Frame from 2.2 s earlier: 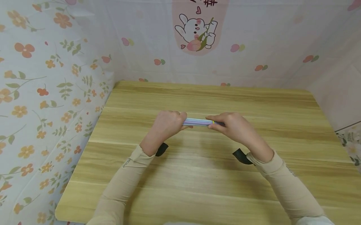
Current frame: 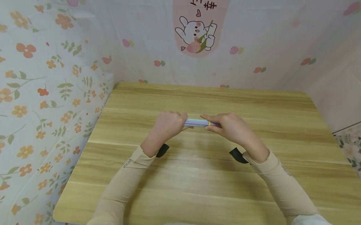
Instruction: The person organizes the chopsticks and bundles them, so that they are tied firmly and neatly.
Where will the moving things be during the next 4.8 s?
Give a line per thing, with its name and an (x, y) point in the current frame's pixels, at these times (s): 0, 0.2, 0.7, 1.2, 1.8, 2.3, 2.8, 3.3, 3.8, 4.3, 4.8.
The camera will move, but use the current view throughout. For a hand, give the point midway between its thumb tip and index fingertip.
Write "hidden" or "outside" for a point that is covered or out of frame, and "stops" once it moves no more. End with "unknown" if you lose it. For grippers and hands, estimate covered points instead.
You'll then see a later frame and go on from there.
yellow rubber band: (209, 124) (209, 123) (208, 122) (209, 122) (208, 123) (206, 123) (201, 121) (201, 119) (204, 120) (204, 120) (202, 123)
right hand: (205, 123) (204, 123) (212, 124) (210, 126) (204, 123) (201, 123) (218, 123) (225, 126) (227, 126) stops

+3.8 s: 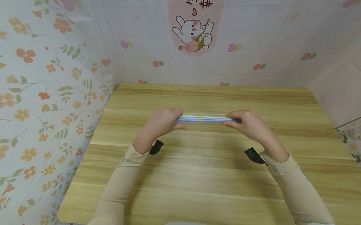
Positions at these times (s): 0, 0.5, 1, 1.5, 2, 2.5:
bundle of pastel chopsticks: (204, 119) (203, 119) (203, 123) (204, 127) (204, 131) (203, 134)
yellow rubber band: (202, 119) (202, 119) (201, 122) (202, 126) (202, 131) (201, 134)
left hand: (184, 124) (181, 121) (180, 122) (183, 127) (184, 131) (184, 134)
right hand: (225, 125) (226, 125) (228, 126) (228, 130) (227, 133) (225, 137)

